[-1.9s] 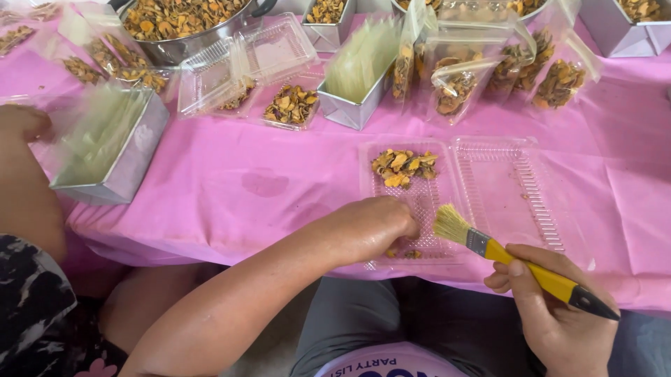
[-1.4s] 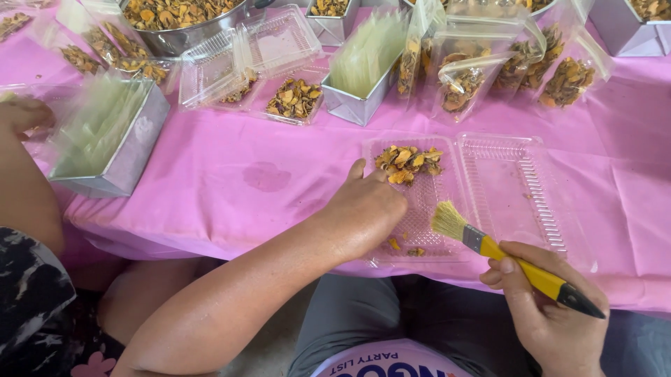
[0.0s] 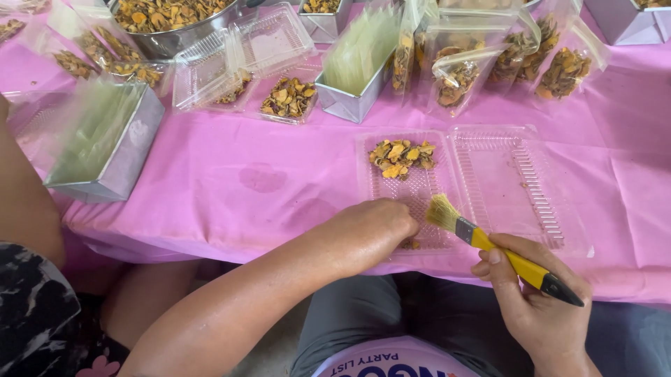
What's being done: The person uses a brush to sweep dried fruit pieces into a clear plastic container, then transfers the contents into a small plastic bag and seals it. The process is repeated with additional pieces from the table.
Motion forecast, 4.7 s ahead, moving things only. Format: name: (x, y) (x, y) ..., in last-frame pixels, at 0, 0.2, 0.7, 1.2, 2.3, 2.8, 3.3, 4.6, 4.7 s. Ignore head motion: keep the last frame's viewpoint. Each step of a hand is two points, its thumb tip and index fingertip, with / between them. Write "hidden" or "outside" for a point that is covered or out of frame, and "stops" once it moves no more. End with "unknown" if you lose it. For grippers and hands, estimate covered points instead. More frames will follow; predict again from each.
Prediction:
yellow-handled paintbrush: (500, 249) (501, 248) (497, 247) (500, 247) (525, 257) (536, 256) (519, 264) (521, 270) (525, 270)
small heap of dried fruit pieces: (402, 157) (402, 157) (402, 157) (402, 157) (402, 157) (402, 157) (402, 157) (398, 172) (399, 169)
left hand: (389, 246)/(385, 253) (397, 242)/(392, 240) (419, 248)/(401, 238) (404, 242)/(421, 256) (419, 172)/(424, 163) (401, 145)/(395, 152) (376, 211)/(380, 226) (417, 155)/(406, 160) (414, 135)/(403, 147)
right hand: (493, 254)/(492, 238) (493, 252)/(492, 237) (488, 252)/(487, 237) (490, 251)/(489, 236) (523, 255)/(514, 244) (533, 258)/(525, 245) (515, 263)/(508, 249) (509, 270)/(504, 257) (514, 270)/(510, 257)

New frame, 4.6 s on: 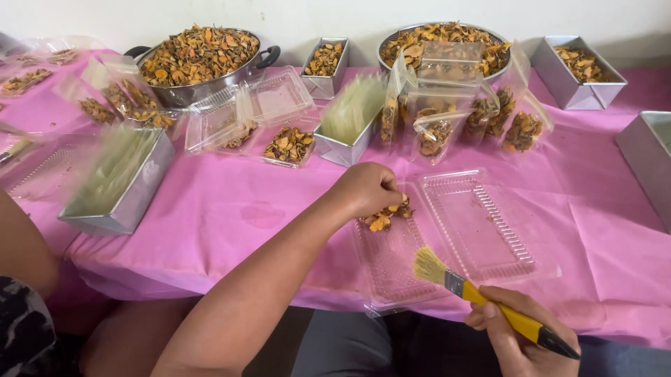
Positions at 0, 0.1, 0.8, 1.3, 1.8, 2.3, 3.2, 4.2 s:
yellow-handled paintbrush: (493, 303) (497, 302) (528, 275) (561, 269) (479, 220) (497, 243) (497, 232) (505, 220)
clear plastic clamshell container: (436, 237) (437, 236) (443, 240) (447, 240) (410, 238) (406, 231) (405, 229) (410, 226)
small heap of dried fruit pieces: (386, 215) (387, 212) (426, 281) (437, 284) (452, 277) (445, 272) (444, 269) (450, 266)
left hand: (402, 200)/(392, 204) (399, 183)/(390, 193) (362, 313)/(379, 308) (388, 314)/(430, 281) (427, 324)/(447, 306) (422, 299)/(433, 287) (415, 308)/(430, 290) (425, 309)/(438, 290)
right hand: (483, 303)/(479, 291) (487, 302)/(484, 291) (524, 287)/(514, 267) (561, 278)/(552, 265) (485, 231)/(478, 218) (502, 259)/(489, 241) (495, 244)/(485, 229) (519, 237)/(498, 217)

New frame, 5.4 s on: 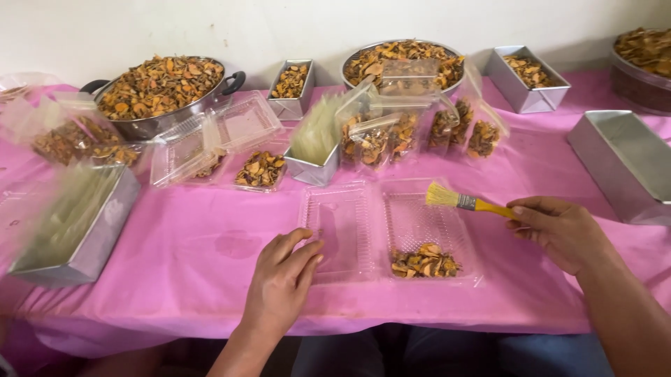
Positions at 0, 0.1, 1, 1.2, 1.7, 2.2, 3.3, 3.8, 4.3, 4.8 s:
small clear zip bag: hidden hidden hidden hidden (638, 138) (582, 108) (420, 217) (428, 213) (410, 238) (422, 240)
left hand: (317, 255)/(321, 243) (317, 259)/(320, 251) (307, 254)/(323, 237) (322, 256)/(327, 240) (333, 253)/(324, 253) (361, 249)/(348, 206) (433, 262)/(414, 170) (403, 286)/(389, 167) (403, 283)/(382, 173) (383, 264)/(373, 192)
right hand: (518, 214)/(512, 205) (520, 218)/(517, 210) (626, 175)/(623, 173) (600, 167)/(627, 174) outside (661, 118)/(653, 98) (427, 221)/(414, 185) (454, 209)/(440, 206) (434, 233)/(418, 221) (423, 249)/(408, 221)

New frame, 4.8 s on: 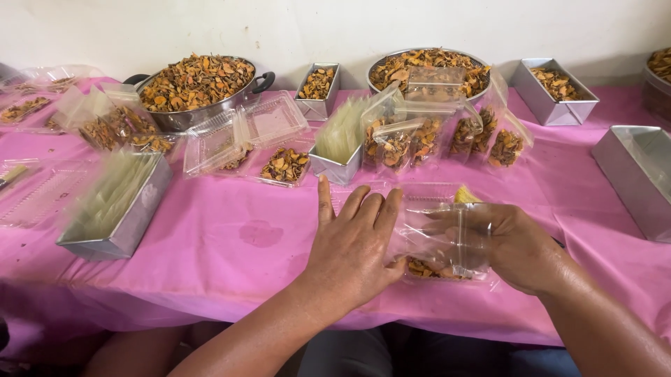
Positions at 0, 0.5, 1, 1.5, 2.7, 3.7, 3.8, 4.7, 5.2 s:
small clear zip bag: (440, 241) (440, 241) (435, 250) (409, 247) (406, 201) (412, 205) (413, 205) (384, 174) (376, 212)
left hand: (400, 262)/(396, 191) (413, 282)/(402, 183) (434, 311)/(435, 197) (404, 273)/(396, 218) (407, 233)/(405, 165) (418, 234)/(408, 172) (418, 234)/(409, 173) (402, 195)/(384, 145) (387, 202)/(412, 191)
right hand: (441, 250)/(427, 223) (439, 258)/(422, 225) (408, 258)/(397, 253) (412, 232)/(404, 235) (435, 253)/(422, 247) (429, 207)/(430, 188) (427, 205)/(440, 188) (400, 198)/(397, 174) (396, 230)/(396, 234)

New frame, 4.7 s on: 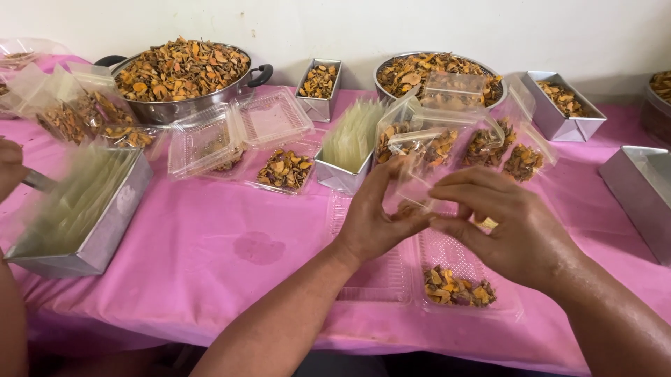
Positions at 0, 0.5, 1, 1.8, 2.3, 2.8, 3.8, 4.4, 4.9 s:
small clear zip bag: (413, 194) (403, 237) (411, 242) (421, 218) (425, 214) (429, 217) (411, 215) (431, 221) (423, 218)
left hand: (433, 218)/(411, 160) (421, 228)/(442, 214) (428, 237)/(444, 212) (420, 243)/(421, 178) (428, 246)/(423, 177) (433, 247)/(428, 184) (419, 223)/(430, 179) (431, 258)/(429, 195) (437, 249)/(425, 188)
right hand: (435, 224)/(431, 195) (427, 259)/(423, 262) (437, 237)/(440, 254) (441, 300)/(429, 284) (473, 247)/(467, 246) (442, 220)/(438, 209) (476, 300)/(456, 291) (481, 251)/(476, 241) (438, 212)/(438, 200)

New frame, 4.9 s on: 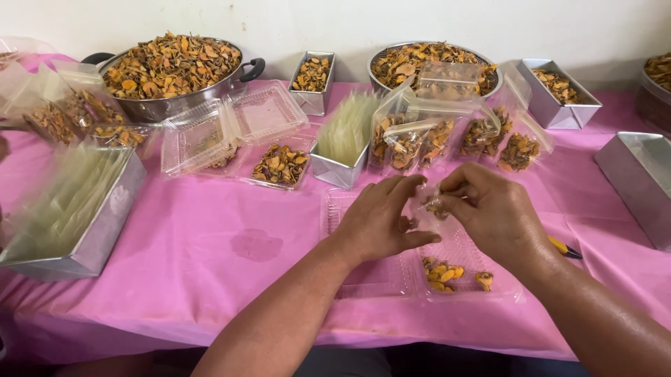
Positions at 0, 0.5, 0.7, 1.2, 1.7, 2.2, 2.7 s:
small clear zip bag: (421, 209) (416, 199) (405, 212) (393, 241) (412, 204) (424, 216) (419, 212)
small heap of dried fruit pieces: (449, 275) (449, 275) (449, 275) (449, 275) (449, 275) (431, 272) (429, 277)
left hand: (436, 240)/(423, 179) (437, 221)/(424, 170) (415, 211)/(433, 182) (409, 225)/(426, 232) (427, 229)/(425, 181) (422, 248)/(421, 185) (418, 245)/(422, 177)
right hand: (437, 203)/(437, 191) (447, 201)/(438, 178) (435, 226)/(417, 185) (425, 260)/(402, 267) (462, 192)/(441, 182) (433, 284)/(418, 264) (437, 292)/(423, 276)

